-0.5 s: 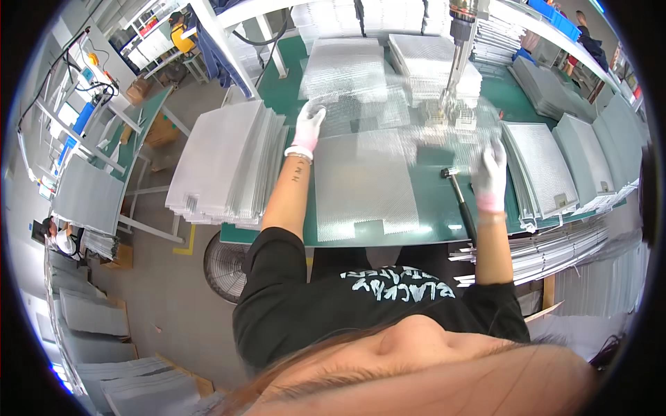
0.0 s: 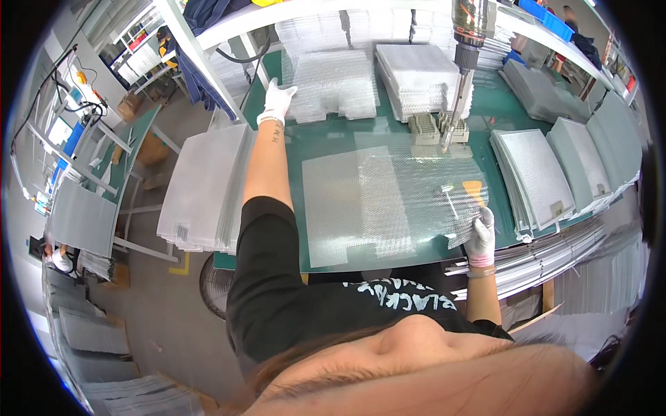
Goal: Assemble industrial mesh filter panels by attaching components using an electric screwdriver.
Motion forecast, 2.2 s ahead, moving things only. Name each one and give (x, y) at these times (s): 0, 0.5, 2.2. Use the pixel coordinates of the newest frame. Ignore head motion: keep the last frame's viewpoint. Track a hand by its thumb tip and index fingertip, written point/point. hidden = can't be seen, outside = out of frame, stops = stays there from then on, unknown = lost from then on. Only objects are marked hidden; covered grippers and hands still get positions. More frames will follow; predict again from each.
notched silver mesh sheet: (421, 200) (389, 186) (363, 201)
left hand: (299, 87)/(283, 77) (302, 195)/(322, 191) (335, 239)/(323, 210)
right hand: (475, 222)/(482, 207) (447, 220)/(453, 205) (402, 115)/(415, 112)

